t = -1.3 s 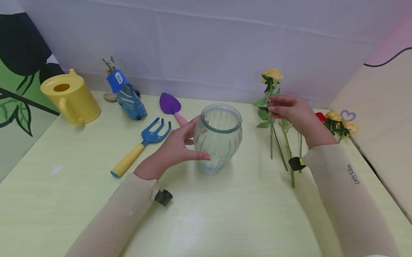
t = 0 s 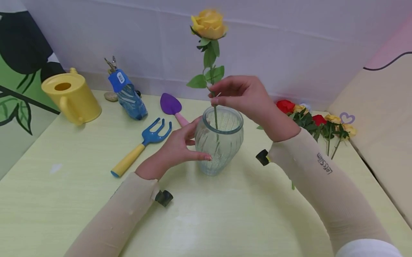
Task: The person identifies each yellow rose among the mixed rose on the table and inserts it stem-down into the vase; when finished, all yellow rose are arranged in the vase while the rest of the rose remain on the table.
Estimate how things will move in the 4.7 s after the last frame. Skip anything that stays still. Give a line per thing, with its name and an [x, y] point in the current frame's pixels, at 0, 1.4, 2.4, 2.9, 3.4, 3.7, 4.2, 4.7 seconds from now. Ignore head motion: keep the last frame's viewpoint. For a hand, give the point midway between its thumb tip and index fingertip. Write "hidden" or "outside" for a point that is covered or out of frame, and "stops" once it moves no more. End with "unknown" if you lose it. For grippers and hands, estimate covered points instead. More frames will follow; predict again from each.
yellow rose: [209, 30] [209, 81] [223, 78] stops
yellow rose: [299, 110] [299, 110] [299, 110] [299, 110] [299, 110] [299, 110] [307, 112] [318, 105]
right hand: [206, 96] [204, 111] [281, 97] [298, 118] [294, 132] [291, 132] [293, 130] [298, 120]

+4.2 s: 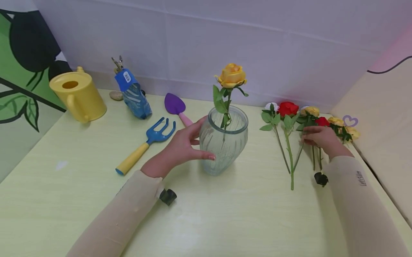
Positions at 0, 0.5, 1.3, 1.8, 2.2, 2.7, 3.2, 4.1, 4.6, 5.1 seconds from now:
yellow rose: [311, 114] [322, 107] [322, 79] [316, 48] [308, 33] [283, 37] [265, 58] [251, 85] stops
right hand: [295, 132] [301, 121] [299, 97] [290, 72] [275, 62] [249, 80] [235, 104] [234, 105] [244, 109] [289, 107]

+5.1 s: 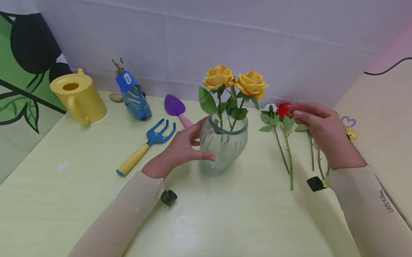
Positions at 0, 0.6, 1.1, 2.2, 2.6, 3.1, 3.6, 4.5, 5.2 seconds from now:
yellow rose: [333, 123] [333, 123] [333, 123] [341, 122] [337, 108] [334, 75] [344, 36] [321, 47] [276, 78]
right hand: [288, 109] [321, 122] [321, 139] [318, 136] [315, 123] [305, 98] [294, 71] [258, 98] [251, 111]

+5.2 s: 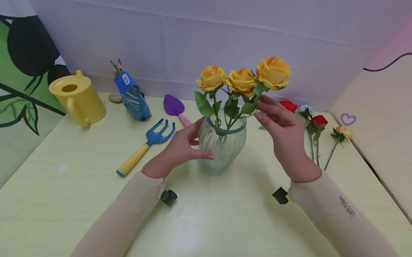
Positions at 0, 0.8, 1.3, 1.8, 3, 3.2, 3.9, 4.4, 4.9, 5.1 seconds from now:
yellow rose: [272, 75] [219, 100] [228, 106] stops
yellow rose: [343, 134] [343, 134] [343, 134] [343, 134] [343, 134] [343, 134] [349, 120] [355, 107] [368, 77] [375, 68]
right hand: [249, 109] [229, 101] [244, 104] [305, 97] [327, 144] [324, 144] unknown

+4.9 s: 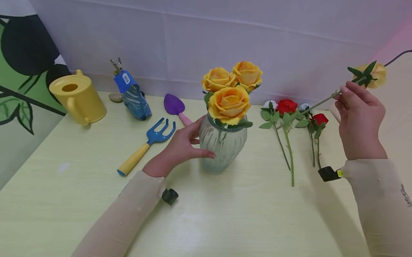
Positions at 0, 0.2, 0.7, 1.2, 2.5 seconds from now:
yellow rose: [371, 75] [378, 65] [370, 42] [332, 41] hidden
right hand: [337, 86] [337, 75] [319, 63] [281, 77] unknown

